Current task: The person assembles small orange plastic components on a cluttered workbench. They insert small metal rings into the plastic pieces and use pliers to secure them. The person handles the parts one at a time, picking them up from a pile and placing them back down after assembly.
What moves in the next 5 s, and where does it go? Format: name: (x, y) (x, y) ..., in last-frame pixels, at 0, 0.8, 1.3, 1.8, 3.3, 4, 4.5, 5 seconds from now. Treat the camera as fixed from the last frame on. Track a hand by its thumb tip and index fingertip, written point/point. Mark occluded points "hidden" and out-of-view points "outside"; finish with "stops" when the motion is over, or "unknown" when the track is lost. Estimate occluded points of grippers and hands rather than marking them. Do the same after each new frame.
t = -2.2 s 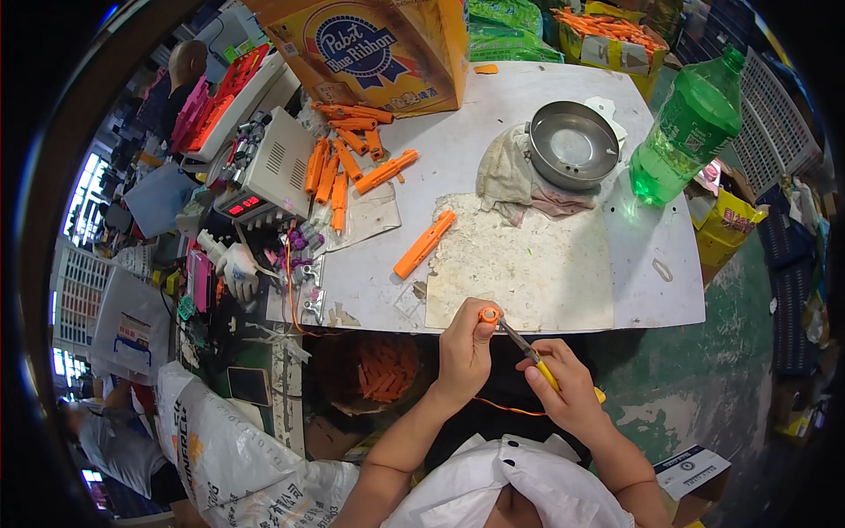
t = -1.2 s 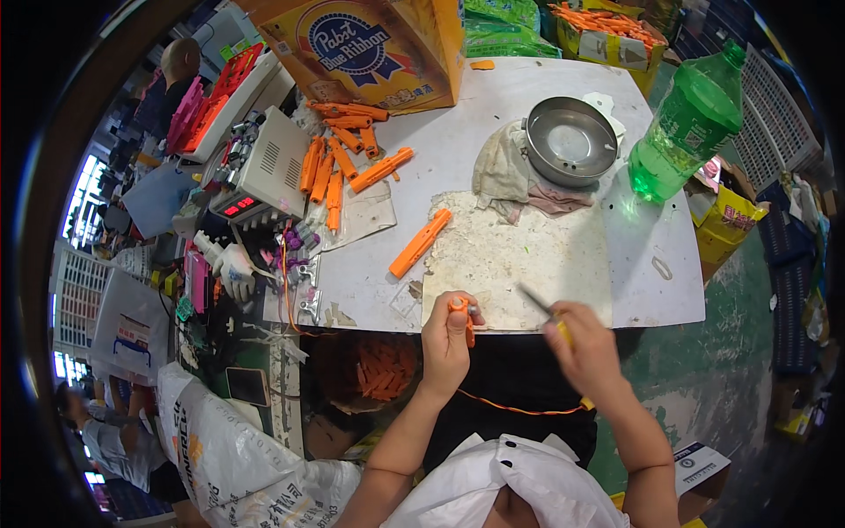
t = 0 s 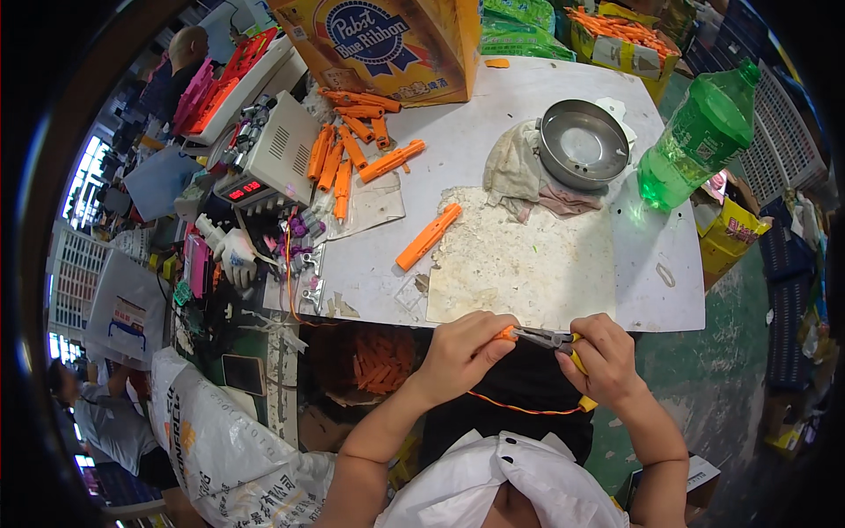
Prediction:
yellow-handled pliers: (562, 342) (561, 366) (576, 293) (585, 308) (565, 350) (561, 346) (584, 319) (542, 330)
orange plastic tube piece: (503, 334) (489, 361) (493, 357) (498, 350) (480, 340) (481, 346) (478, 344) (484, 352)
small white plastic insert: hidden (522, 357) hidden hidden (553, 273) stops
left hand: (513, 346)/(511, 327) (494, 371)/(506, 355) (496, 368)/(508, 351) (503, 362)/(511, 343) (512, 351)/(508, 340) (503, 343)/(503, 340) (507, 346)/(502, 347) (513, 356)/(508, 354)
right hand: (556, 356)/(575, 351) (556, 382)/(560, 393) (578, 307)/(591, 309) (578, 331)/(592, 322) (576, 364)/(591, 354) (568, 359)/(585, 349) (576, 347)/(588, 334) (525, 361)/(526, 347)

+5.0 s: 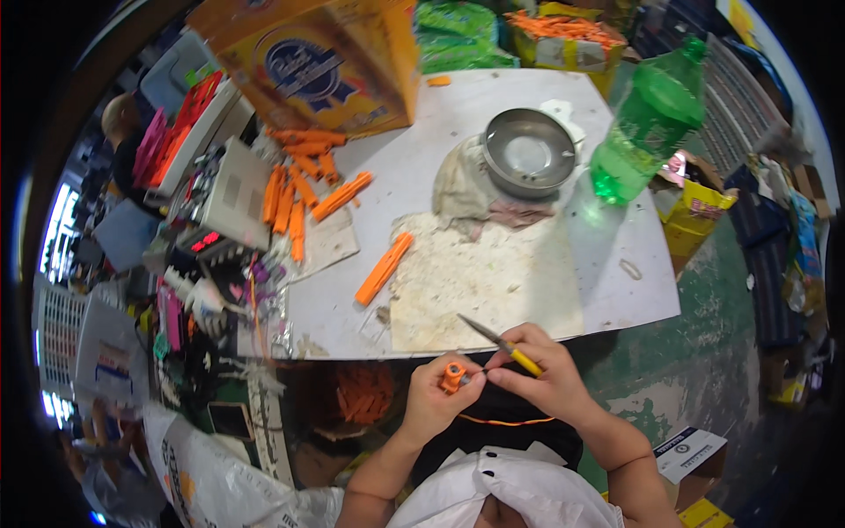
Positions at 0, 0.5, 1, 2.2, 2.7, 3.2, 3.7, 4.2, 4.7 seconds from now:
yellow-handled pliers: (508, 347) (564, 279) (586, 240) (574, 264) stops
orange plastic tube piece: (453, 376) (455, 375) (452, 371) (456, 332) (483, 315) (534, 345) (470, 394) (478, 402) (482, 390)
small black ring: hidden hidden hidden hidden hidden (577, 346) (513, 395) (516, 411) (525, 396)
left hand: (482, 376)/(477, 375) (483, 375)/(479, 370) (479, 372)/(475, 364) (482, 329)/(467, 329) (510, 317)/(498, 311) (568, 356)/(567, 350) (507, 403)/(502, 401) (512, 418)/(504, 415) (516, 403)/(516, 393)
right hand: (494, 380)/(494, 366) (551, 301)/(555, 295) (582, 251)/(591, 252) (675, 221)/(678, 213) (644, 223)/(646, 216) (584, 350)/(588, 336) (521, 399)/(526, 389) (522, 415)/(528, 404) (530, 400)/(536, 391)

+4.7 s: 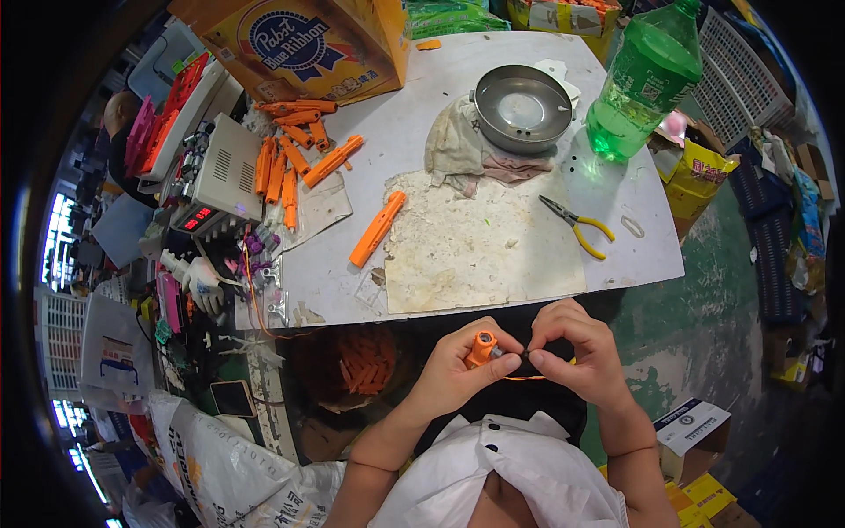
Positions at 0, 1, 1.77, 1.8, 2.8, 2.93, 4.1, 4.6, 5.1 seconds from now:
orange plastic tube piece: (481, 348) (497, 355) (484, 351) (485, 350) (513, 365) (514, 371) (510, 375) (514, 371) (497, 344)
small black ring: (526, 354) (510, 331) hidden hidden hidden hidden hidden hidden hidden
left hand: (516, 361)/(516, 351) (475, 319)/(518, 302) (524, 366)/(521, 336) (525, 367)/(521, 338) (524, 375)/(534, 358) (520, 379)/(533, 370) (512, 376)/(535, 389) (514, 372)/(537, 384) (498, 358)/(521, 341)
right hand: (531, 359)/(538, 349) (519, 338)/(526, 326) (535, 361)/(538, 345) (537, 361)/(538, 344) (543, 350)/(534, 360) (543, 353)/(534, 364) (536, 367)/(531, 371) (549, 337)/(533, 353) (585, 248)/(595, 236)

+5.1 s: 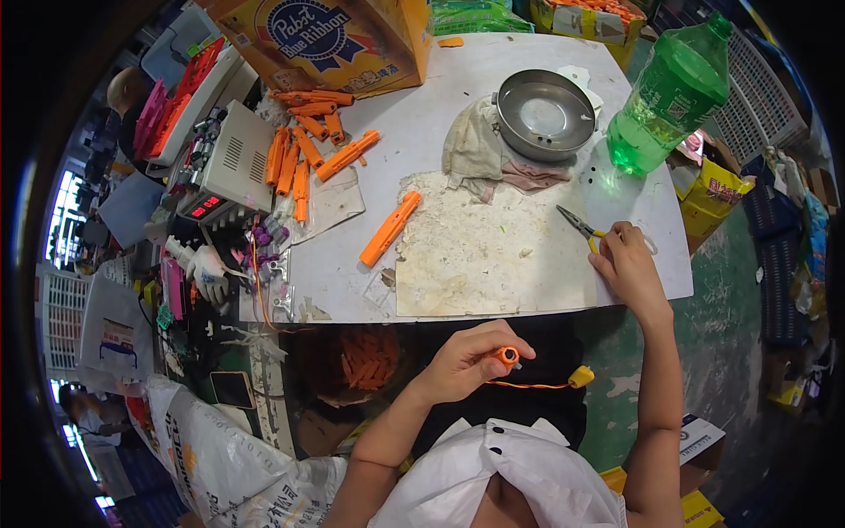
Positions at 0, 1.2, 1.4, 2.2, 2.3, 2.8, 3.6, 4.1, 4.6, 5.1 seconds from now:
yellow-handled pliers: (588, 232) (563, 360) (562, 361) (560, 355) (560, 355) (563, 359) (606, 241) (595, 236) stops
orange plastic tube piece: (506, 356) (500, 358) (500, 357) (497, 353) (497, 353) (504, 356) (479, 361) (479, 352) (489, 348) (494, 348)
small white plastic insert: (527, 253) (527, 253) (527, 253) (527, 253) (527, 253) (527, 253) (527, 253) (525, 252) (499, 349) hidden
left hand: (506, 371)/(529, 354) (505, 368)/(519, 342) (504, 369)/(519, 341) (507, 370)/(515, 339) (508, 370)/(516, 339) (512, 372)/(520, 341) (483, 378)/(502, 348) (484, 371)/(496, 335) (502, 365)/(502, 335) (508, 362)/(503, 334)
right hand: (597, 261)/(608, 249) (596, 376)/(601, 360) (595, 376)/(597, 360) (596, 376)/(597, 357) (596, 376)/(596, 356) (592, 382)/(595, 355) (612, 257)/(617, 247) (530, 258)/(531, 244) (526, 357)/(513, 343) (526, 367)/(517, 343)

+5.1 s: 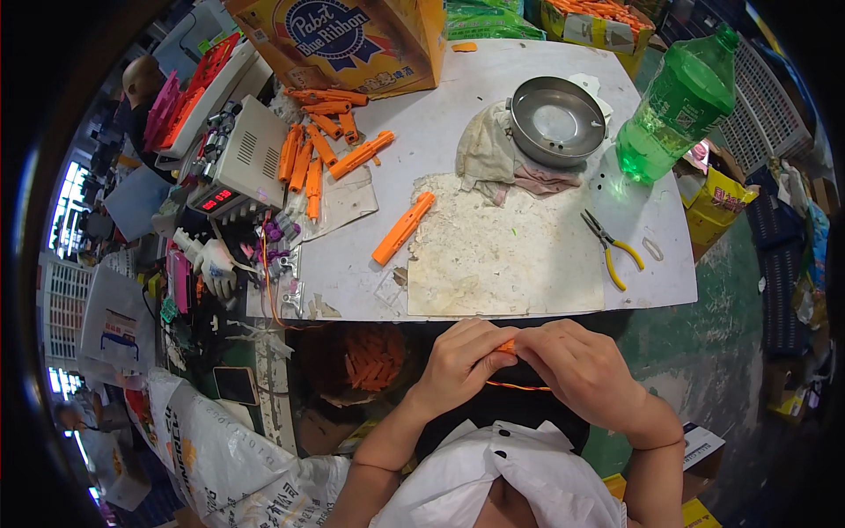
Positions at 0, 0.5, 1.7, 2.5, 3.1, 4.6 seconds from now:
yellow-handled pliers: (606, 240) (606, 240) (610, 282) (540, 345) (575, 237) (575, 237)
orange plastic tube piece: (506, 347) (481, 355) (500, 316) (486, 329) (434, 331) (505, 225)
orange cable with yellow plug: (535, 388) (535, 388) (535, 388) (535, 388) (535, 388) (551, 283)
left hand: (519, 362)/(514, 334) (518, 360)/(518, 341) (507, 321)/(505, 302) (494, 337)/(501, 329) (401, 302)/(431, 289) (532, 237)/(504, 196)
right hand: (537, 366)/(530, 342) (552, 366)/(541, 354) (596, 301)/(596, 304) (529, 355)/(548, 354) (639, 301)/(630, 299) (512, 273)/(531, 265)

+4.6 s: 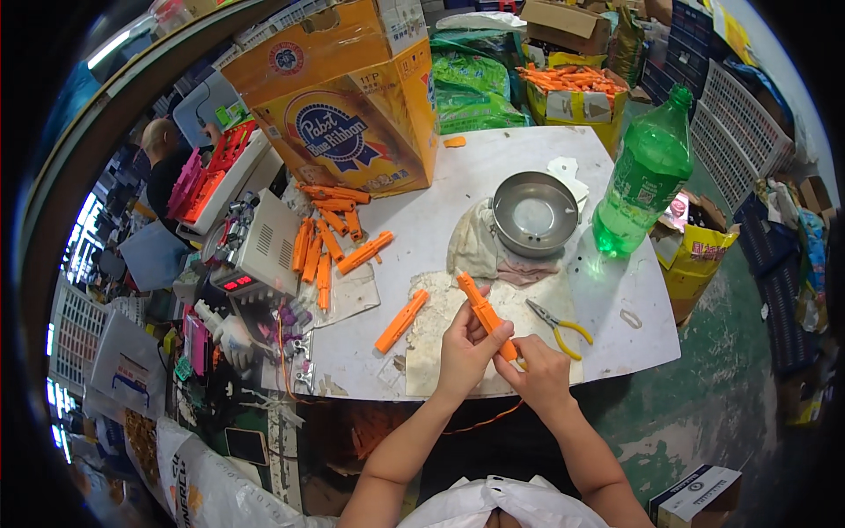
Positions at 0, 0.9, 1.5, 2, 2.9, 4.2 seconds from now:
orange plastic tube piece: (487, 317) (553, 273) (554, 270) (502, 305) (460, 331) (557, 266)
orange plastic tube piece: (401, 321) (408, 315) (391, 353) (471, 427) hidden hidden
orange plastic tube piece: (364, 252) (364, 252) (364, 252) (364, 252) (364, 252) (437, 359)
orange cable with yellow plug: (519, 367) (563, 316) (562, 314) (532, 355) (494, 378) (567, 311)
left hand: (509, 326)/(486, 290) (407, 333)/(393, 318) (392, 366)/(401, 350) (480, 460)/(492, 422) (481, 345)/(457, 326) (440, 376)/(445, 353)
right hand: (495, 357)/(512, 349) (551, 307)/(565, 316) (549, 304)/(563, 312) (507, 354)/(514, 345) (474, 372)/(490, 365) (553, 299)/(568, 308)

